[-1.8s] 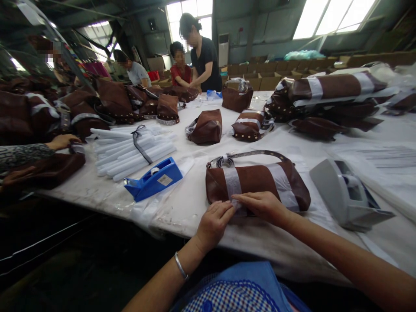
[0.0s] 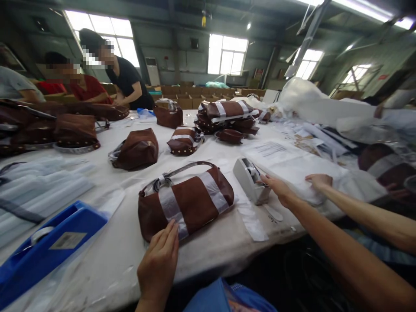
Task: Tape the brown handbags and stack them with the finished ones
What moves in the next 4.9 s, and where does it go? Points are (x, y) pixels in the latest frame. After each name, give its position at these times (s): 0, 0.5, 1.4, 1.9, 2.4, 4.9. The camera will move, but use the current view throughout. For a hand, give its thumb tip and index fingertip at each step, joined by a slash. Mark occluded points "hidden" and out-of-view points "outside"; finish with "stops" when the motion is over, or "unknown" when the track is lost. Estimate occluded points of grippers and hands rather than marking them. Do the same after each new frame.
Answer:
brown handbag with white strips: (187, 203) (186, 202) (190, 201) (197, 199) (199, 198) (232, 88)
left hand: (175, 237)/(179, 221) (175, 236)/(178, 221) (174, 233)/(163, 212) (174, 234)/(158, 212) (173, 233)/(159, 211) (142, 166)/(139, 162)
right hand: (260, 176)/(260, 181) (277, 191)/(274, 192) (253, 212)/(247, 211) (178, 222)/(180, 221) (171, 212)/(174, 199) (233, 94)/(224, 96)

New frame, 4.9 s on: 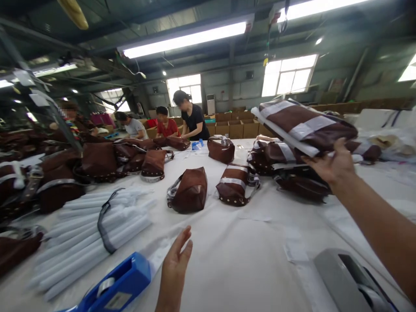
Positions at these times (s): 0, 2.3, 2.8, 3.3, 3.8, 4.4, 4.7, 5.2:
brown handbag with white strips: (307, 127) (288, 137) stops
brown leather handbag: (188, 191) hidden hidden hidden (223, 274) (222, 279) (221, 267) (221, 267)

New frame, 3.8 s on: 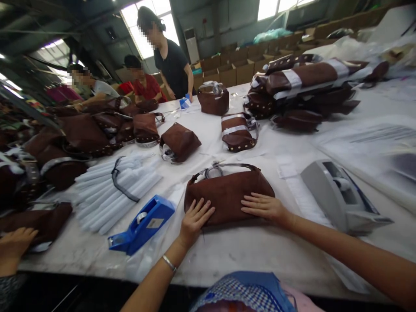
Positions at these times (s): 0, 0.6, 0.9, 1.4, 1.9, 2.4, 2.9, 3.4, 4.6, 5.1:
brown leather handbag: (229, 196) (227, 199) (224, 192) (223, 192) (224, 195) (222, 194) (225, 209) (229, 213) (229, 208) (228, 207)
left hand: (200, 218)/(213, 210) (220, 220)/(231, 206) (229, 225)/(230, 206) (220, 203)/(215, 187) (219, 202)/(216, 188) (207, 200)/(204, 186) (240, 217)/(237, 205) (222, 245)/(222, 224) (227, 224)/(221, 204) (226, 228)/(216, 206)
right hand: (256, 212)/(244, 210) (255, 220)/(239, 207) (232, 207)/(223, 193) (231, 207)/(224, 188) (256, 193)/(261, 176) (262, 184)/(255, 192) (218, 216)/(213, 190) (242, 240)/(225, 218) (243, 216)/(241, 190) (236, 213)/(232, 194)

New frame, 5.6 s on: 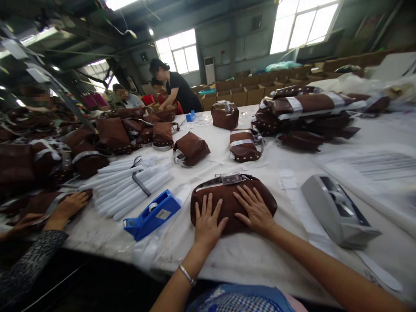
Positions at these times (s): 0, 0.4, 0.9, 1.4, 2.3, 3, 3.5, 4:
brown leather handbag: (233, 202) (232, 200) (229, 201) (230, 202) (224, 195) (226, 193) stops
left hand: (226, 217)/(222, 198) (235, 218)/(232, 199) (231, 219)/(230, 200) (219, 222)/(212, 201) (214, 223)/(207, 200) (225, 206)/(219, 189) (227, 200)/(226, 184) (230, 202)/(227, 186)
right hand: (236, 212)/(234, 193) (237, 211)/(237, 190) (248, 201)/(255, 185) (231, 208)/(238, 217) (202, 201)/(214, 218) (232, 195)/(234, 179) (226, 184)/(221, 173) (217, 177)/(217, 178)

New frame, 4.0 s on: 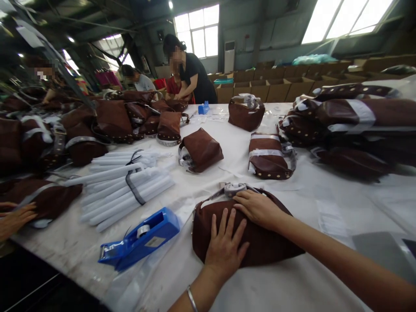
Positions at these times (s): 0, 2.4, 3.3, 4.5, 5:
brown leather handbag: (244, 229) (240, 210) (247, 235) (245, 226) (245, 224)
white foam roll: hidden (145, 195) (260, 293) hidden (291, 244)
left hand: (247, 243)/(246, 221) (236, 235)/(242, 220) (239, 262)/(260, 250) (234, 242)/(249, 245) (233, 259)/(248, 246)
right hand: (234, 204)/(232, 202) (184, 180)/(178, 178) outside/(318, 289) unknown

